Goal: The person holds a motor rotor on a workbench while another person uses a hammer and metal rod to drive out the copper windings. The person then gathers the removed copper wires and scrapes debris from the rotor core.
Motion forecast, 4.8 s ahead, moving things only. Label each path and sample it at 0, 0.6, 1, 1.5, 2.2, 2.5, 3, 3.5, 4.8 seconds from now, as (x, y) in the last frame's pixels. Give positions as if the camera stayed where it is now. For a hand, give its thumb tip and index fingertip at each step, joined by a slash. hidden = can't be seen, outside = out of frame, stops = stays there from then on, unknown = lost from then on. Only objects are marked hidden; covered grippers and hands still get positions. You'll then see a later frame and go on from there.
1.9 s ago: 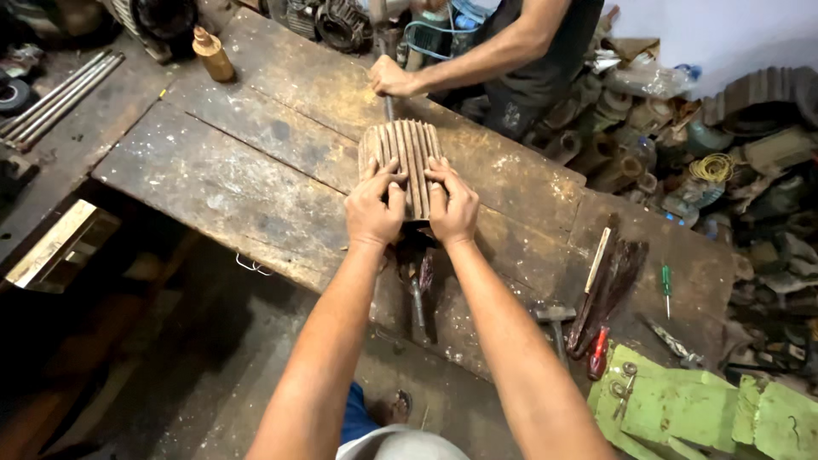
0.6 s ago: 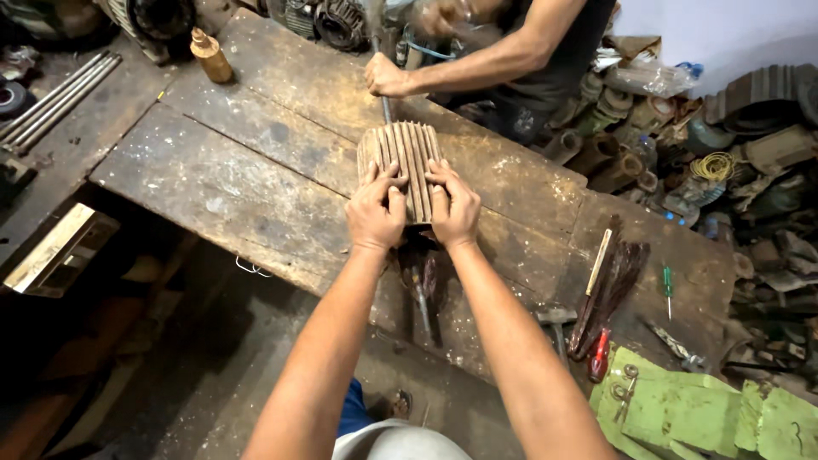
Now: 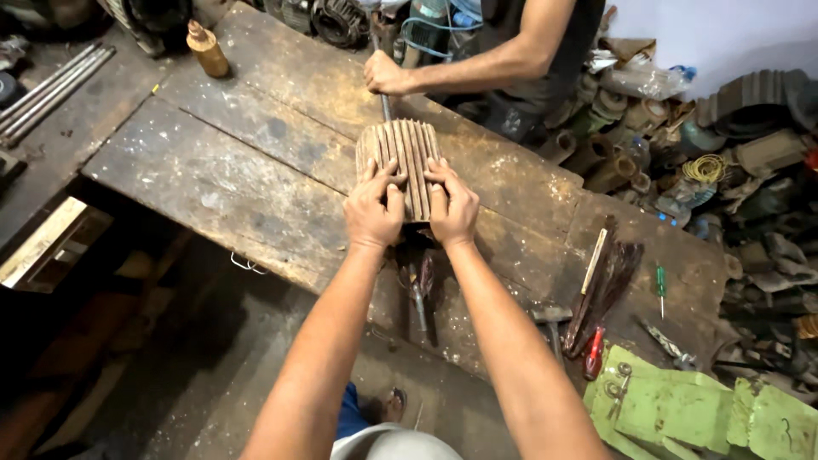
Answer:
ribbed beige motor housing: (399, 170) (401, 166) (403, 170) (399, 167) (401, 169) (395, 168) (392, 166) (393, 165) (362, 88)
left hand: (393, 187)/(401, 178) (391, 185)/(399, 169) (393, 185)/(402, 176) (419, 183)/(400, 169) (411, 188)/(414, 176) (411, 189)/(411, 173) (410, 189)/(410, 174) (411, 190)/(412, 174) (365, 113)/(370, 102)
right hand: (438, 184)/(430, 175) (438, 184)/(430, 174) (437, 183)/(430, 174) (434, 179)/(430, 169) (441, 182)/(433, 173) (440, 180)/(430, 167) (441, 176)/(427, 164) (438, 173)/(428, 165) (396, 102)/(389, 94)

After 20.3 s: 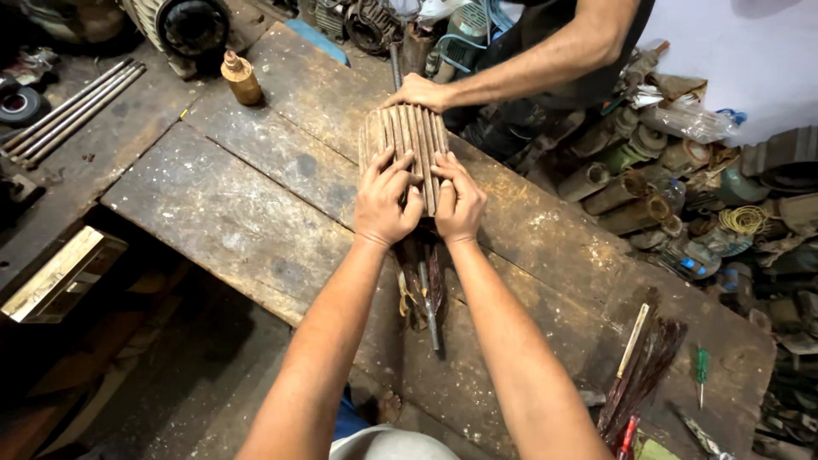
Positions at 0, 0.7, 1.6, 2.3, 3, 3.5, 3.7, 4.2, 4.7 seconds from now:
ribbed beige motor housing: (405, 160) (406, 157) (403, 161) (406, 162) (405, 162) (404, 161) (404, 162) (410, 177) (413, 181)
bundle of dark copper windings: (422, 279) (422, 279) (422, 279) (422, 279) (422, 279) (422, 279) (422, 279) (425, 289) (421, 297)
left hand: (413, 190)/(417, 180) (414, 190)/(417, 179) (414, 192)/(417, 181) (414, 191)/(417, 180) (414, 192)/(417, 182) (412, 191)/(417, 180) (412, 188)/(416, 179) (414, 197)/(408, 172) (418, 261)/(426, 263)
right hand: (450, 181)/(437, 170) (451, 181)/(439, 168) (451, 182)/(437, 171) (452, 183)/(439, 170) (452, 183)/(439, 171) (450, 182)/(438, 170) (451, 181)/(438, 171) (421, 288)/(460, 267) (416, 312)/(439, 309)

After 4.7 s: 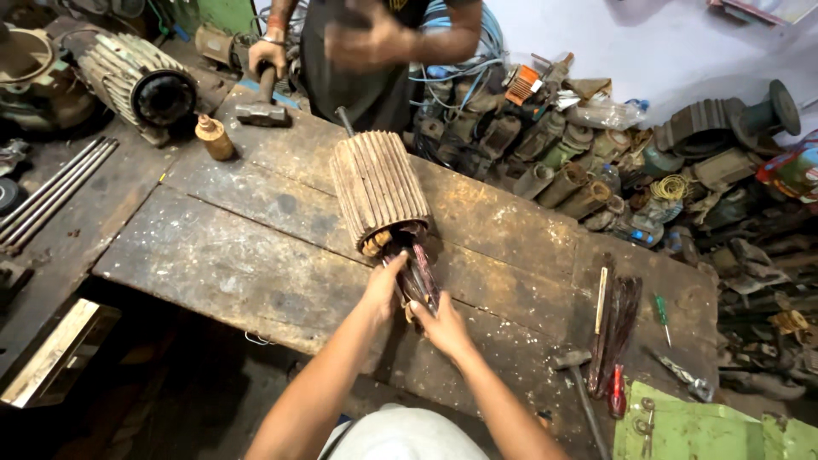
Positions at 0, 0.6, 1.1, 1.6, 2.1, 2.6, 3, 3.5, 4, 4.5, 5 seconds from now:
bundle of dark copper windings: (414, 279) (423, 287) (414, 275) (405, 267) (393, 276) (393, 275) (397, 273) (405, 273) stops
left hand: (403, 258)/(410, 260) (401, 250)/(406, 250) (424, 232)/(401, 209) (420, 212)/(410, 182) (419, 217)/(406, 176) (419, 215)/(405, 181) (421, 204)/(403, 177) (427, 207)/(416, 180) (416, 196)/(411, 182) stops
right hand: (412, 303)/(431, 297) (414, 308)/(430, 295) (407, 298)/(429, 277) (408, 300)/(417, 294) (406, 304)/(423, 290) (402, 306)/(418, 294) (400, 303)/(415, 291) (404, 297)/(417, 288) stops

